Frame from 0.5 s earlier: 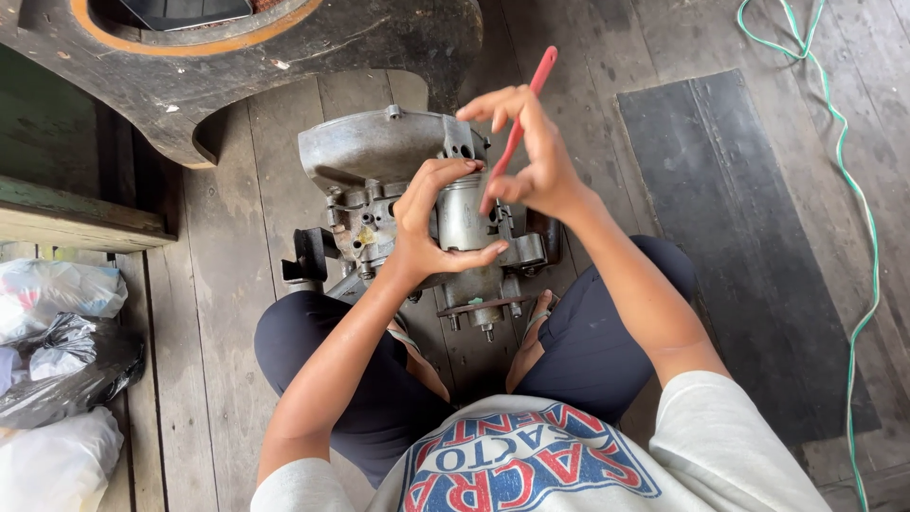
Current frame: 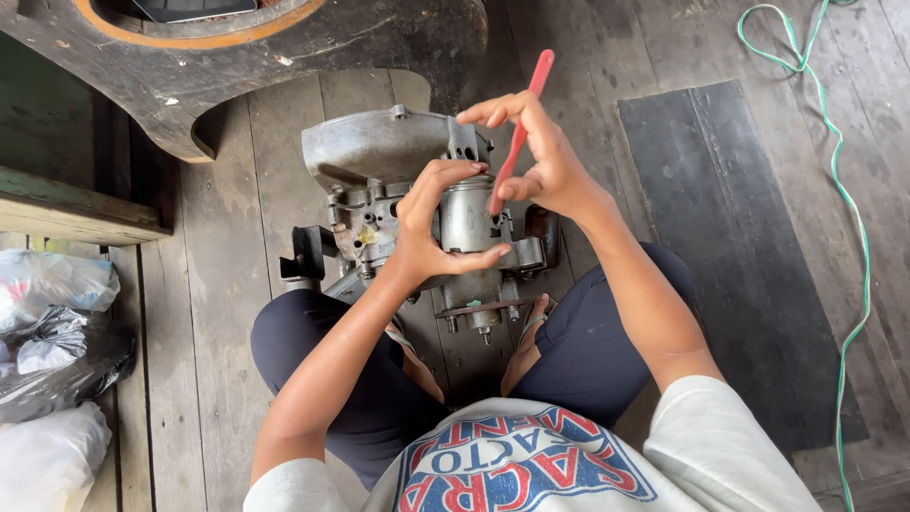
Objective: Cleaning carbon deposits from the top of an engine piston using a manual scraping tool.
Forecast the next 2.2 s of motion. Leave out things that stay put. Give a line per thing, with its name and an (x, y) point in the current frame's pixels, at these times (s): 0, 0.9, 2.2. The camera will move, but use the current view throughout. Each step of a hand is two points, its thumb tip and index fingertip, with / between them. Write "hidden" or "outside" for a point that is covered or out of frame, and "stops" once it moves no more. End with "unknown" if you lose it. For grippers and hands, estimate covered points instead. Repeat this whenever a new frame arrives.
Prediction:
right hand: (491, 208)/(489, 132) (487, 222)/(490, 129) (482, 239)/(465, 115)

